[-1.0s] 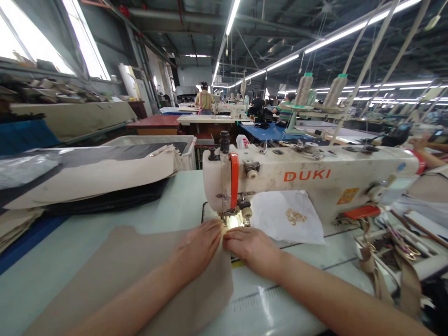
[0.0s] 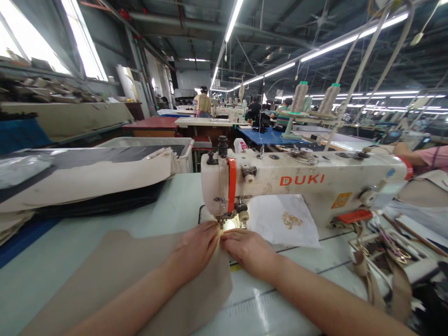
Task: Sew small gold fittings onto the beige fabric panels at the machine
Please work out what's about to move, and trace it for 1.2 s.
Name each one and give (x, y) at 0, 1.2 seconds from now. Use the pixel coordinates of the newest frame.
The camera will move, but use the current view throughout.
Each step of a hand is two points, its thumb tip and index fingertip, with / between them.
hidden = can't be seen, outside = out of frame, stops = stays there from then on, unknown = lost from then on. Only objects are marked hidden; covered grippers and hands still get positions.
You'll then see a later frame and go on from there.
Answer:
beige fabric panel: (140, 278) outside
left hand: (217, 236)/(223, 233) outside
right hand: (224, 253)/(221, 253) (217, 279)/(202, 283)

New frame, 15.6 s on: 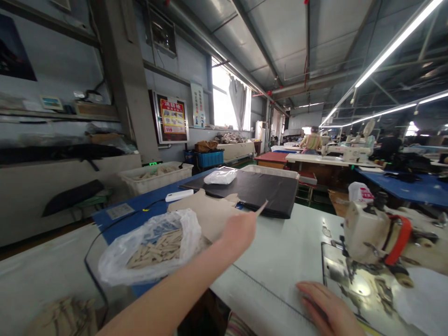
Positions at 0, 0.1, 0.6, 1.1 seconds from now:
beige fabric panel: (223, 217) (235, 237) (264, 265) (267, 275)
left hand: (263, 238)/(260, 233) (276, 254)/(274, 254) (288, 295)/(295, 281) (173, 242)/(173, 238)
right hand: (308, 302)/(297, 291) (314, 299)/(304, 283) stops

